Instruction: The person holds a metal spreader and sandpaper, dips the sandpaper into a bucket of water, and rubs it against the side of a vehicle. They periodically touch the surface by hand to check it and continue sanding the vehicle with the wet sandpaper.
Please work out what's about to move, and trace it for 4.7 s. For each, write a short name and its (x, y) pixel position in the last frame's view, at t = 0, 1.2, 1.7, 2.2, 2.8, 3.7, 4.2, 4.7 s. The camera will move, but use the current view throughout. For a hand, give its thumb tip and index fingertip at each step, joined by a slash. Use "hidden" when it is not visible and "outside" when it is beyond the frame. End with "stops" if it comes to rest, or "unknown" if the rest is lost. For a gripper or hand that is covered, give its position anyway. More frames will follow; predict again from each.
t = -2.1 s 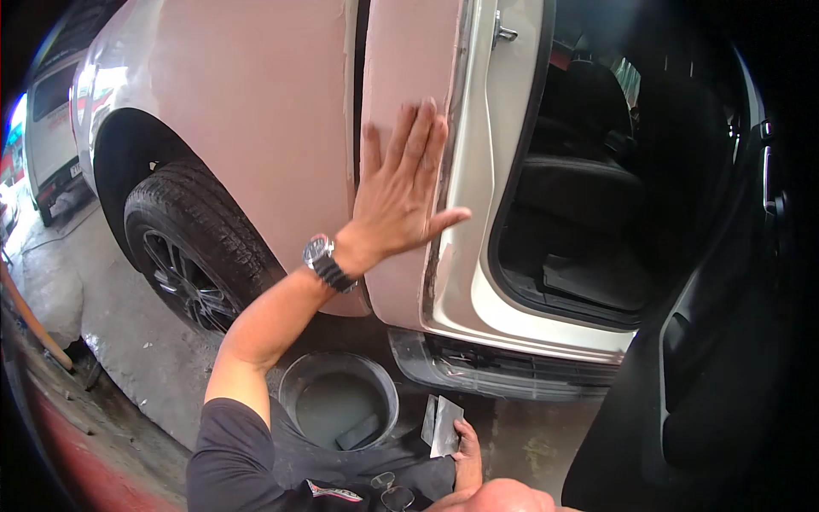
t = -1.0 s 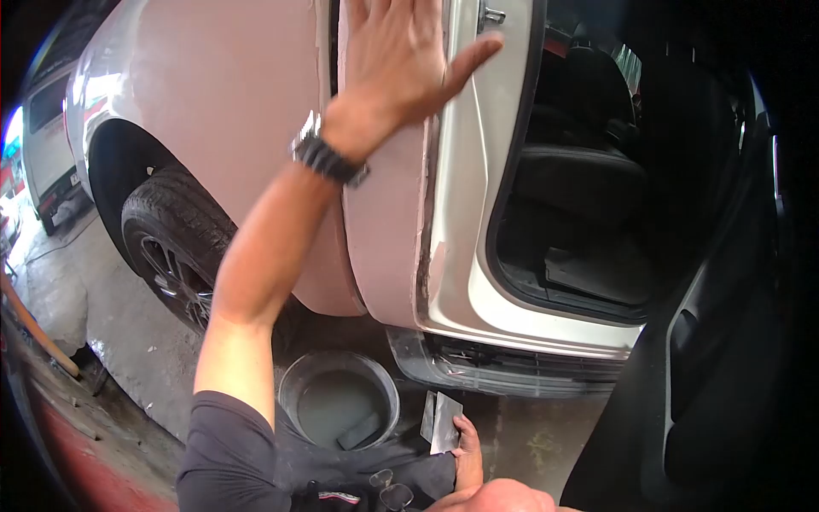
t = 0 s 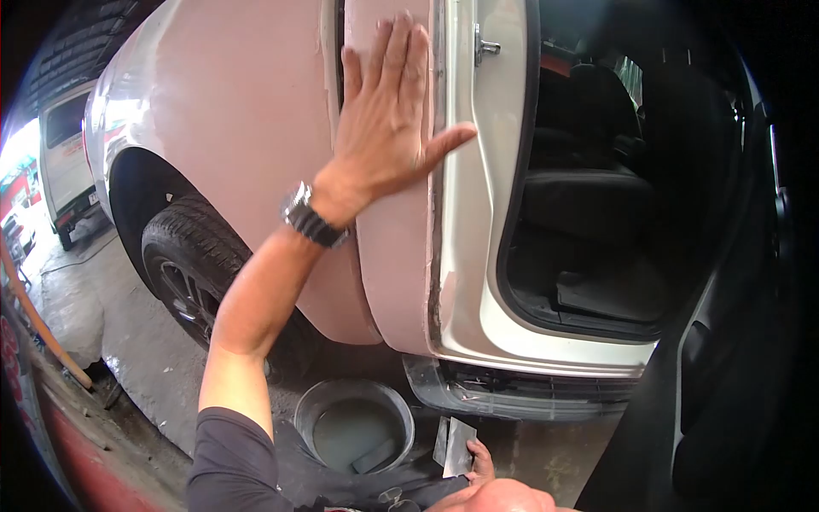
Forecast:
left hand: (475, 139)/(422, 31) outside outside (471, 165)/(422, 60) (432, 363)/(427, 300) (419, 366)/(414, 302) unknown

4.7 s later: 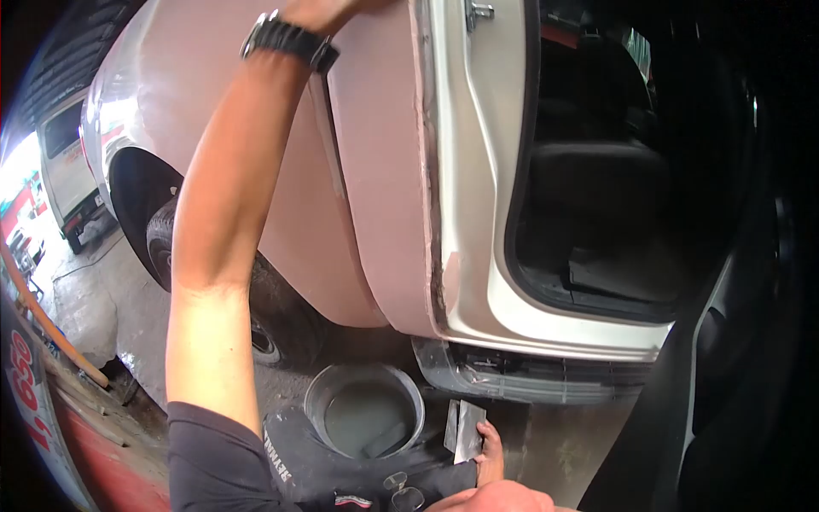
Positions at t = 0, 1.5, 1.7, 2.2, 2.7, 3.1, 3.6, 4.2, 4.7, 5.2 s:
stack of metal spreaders: (465, 430) (408, 421) (403, 422) (379, 401) (375, 394) (373, 392) (366, 388) stops
left hand: outside (388, 401)/(399, 416) (381, 404)/(394, 417) (376, 402)/(384, 401) (364, 394)/(372, 391) (363, 392)/(371, 388) (357, 387)/(366, 387) (356, 386)/(365, 385) stops
right hand: (479, 426)/(469, 414) (428, 413)/(421, 406) (418, 415)/(412, 410) (398, 393)/(417, 369) (336, 176)/(347, 107) outside (341, 178)/(331, 116) (399, 326)/(388, 305) (396, 332)/(392, 304) (388, 316)/(392, 286)

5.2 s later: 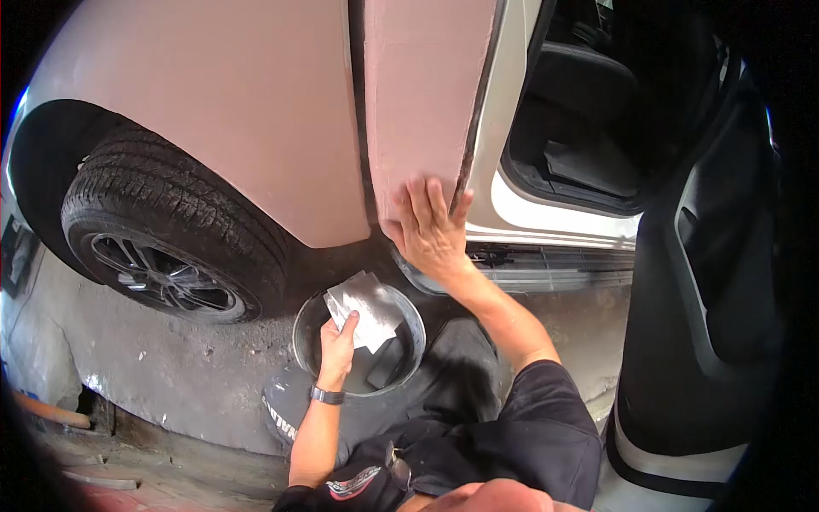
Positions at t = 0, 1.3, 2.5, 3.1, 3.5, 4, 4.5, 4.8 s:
stack of metal spreaders: (363, 311) (409, 330) (443, 368) (443, 367) (444, 367) (444, 369) (402, 338) (362, 356)
left hand: (355, 314)/(359, 307) (397, 332)/(397, 332) (439, 370)/(438, 373) (438, 372)/(436, 375) (439, 371)/(433, 375) (439, 373)/(432, 377) (395, 340)/(395, 340) (349, 362)/(355, 358)
right hand: (386, 224)/(397, 186) (284, 458)/(279, 454) (267, 507)/(291, 487) outside/(293, 488) (271, 510)/(294, 486) (270, 505)/(291, 486) (330, 449)/(344, 434) (401, 353)/(398, 348)

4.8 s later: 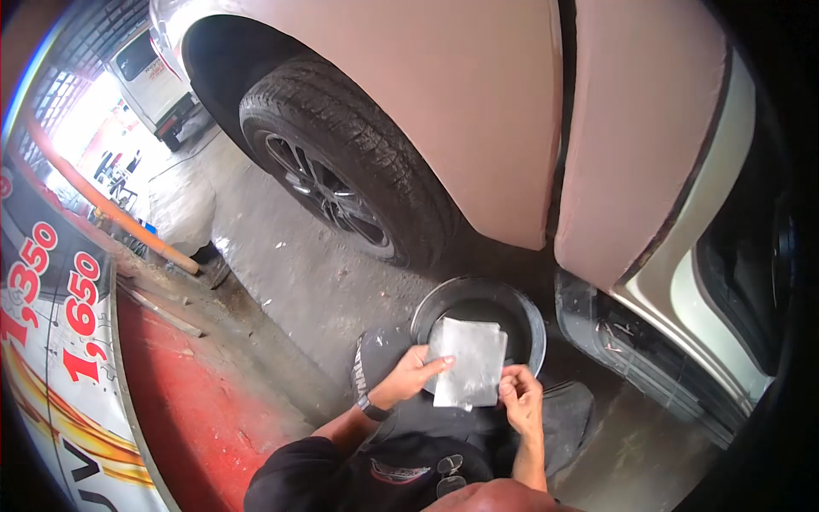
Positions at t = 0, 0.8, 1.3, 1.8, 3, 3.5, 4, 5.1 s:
stack of metal spreaders: (466, 362) (485, 378) (485, 372) stops
left hand: (450, 360)/(459, 359) (468, 245)/(425, 198) (376, 10)/(285, 9) outside outside (387, 23)/(285, 21) outside (428, 304)/(396, 255)

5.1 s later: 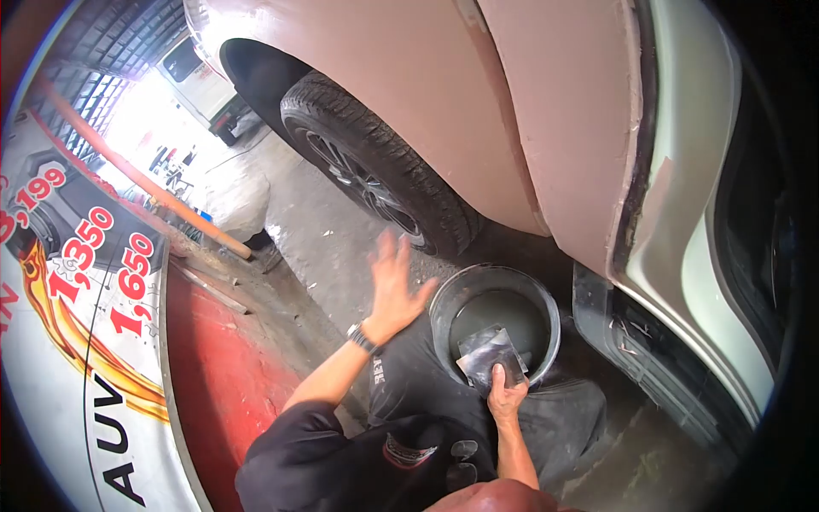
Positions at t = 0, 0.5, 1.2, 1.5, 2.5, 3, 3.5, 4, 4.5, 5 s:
stack of metal spreaders: (490, 357) (487, 358) (547, 355) (549, 361) (543, 360) (541, 362) (542, 361) (544, 359) (540, 361) (512, 349)
left hand: (434, 283)/(402, 235) (391, 338)/(369, 329) (421, 325)/(403, 295) (420, 323)/(405, 298) (457, 305)/(431, 261) (620, 228)/(536, 99) (616, 275)/(600, 170) (597, 261)/(605, 167) (441, 289)/(444, 284) (376, 298)/(383, 301)
right hand: (499, 367)/(494, 366) (498, 363)/(494, 360) (560, 357)/(561, 338) (563, 361)/(561, 341) (558, 361)/(555, 344) (556, 363)/(553, 345) (557, 363)/(552, 346) (559, 362)/(553, 343) (556, 361)/(552, 345) (527, 351)/(523, 338)

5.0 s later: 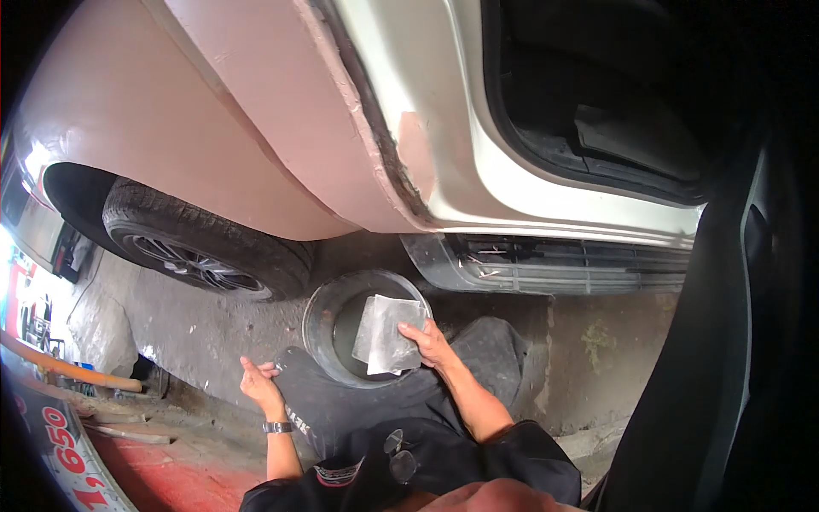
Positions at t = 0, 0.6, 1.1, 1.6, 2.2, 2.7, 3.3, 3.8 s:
stack of metal spreaders: (389, 334) (382, 340) (355, 335) (200, 318) (110, 315) (119, 385) (107, 427) (85, 402)
left hand: (255, 360)/(263, 359) (292, 426)/(253, 429) (267, 396)/(245, 397) (216, 356)/(244, 352) (89, 323)/(109, 327) (102, 388)/(122, 397) (94, 431)/(119, 446) (69, 412)/(92, 422)
right hand: (401, 327)/(393, 320) (392, 341)/(387, 339) (361, 333)/(360, 329) (188, 312)/(225, 327) (99, 41)/(102, 127) unknown

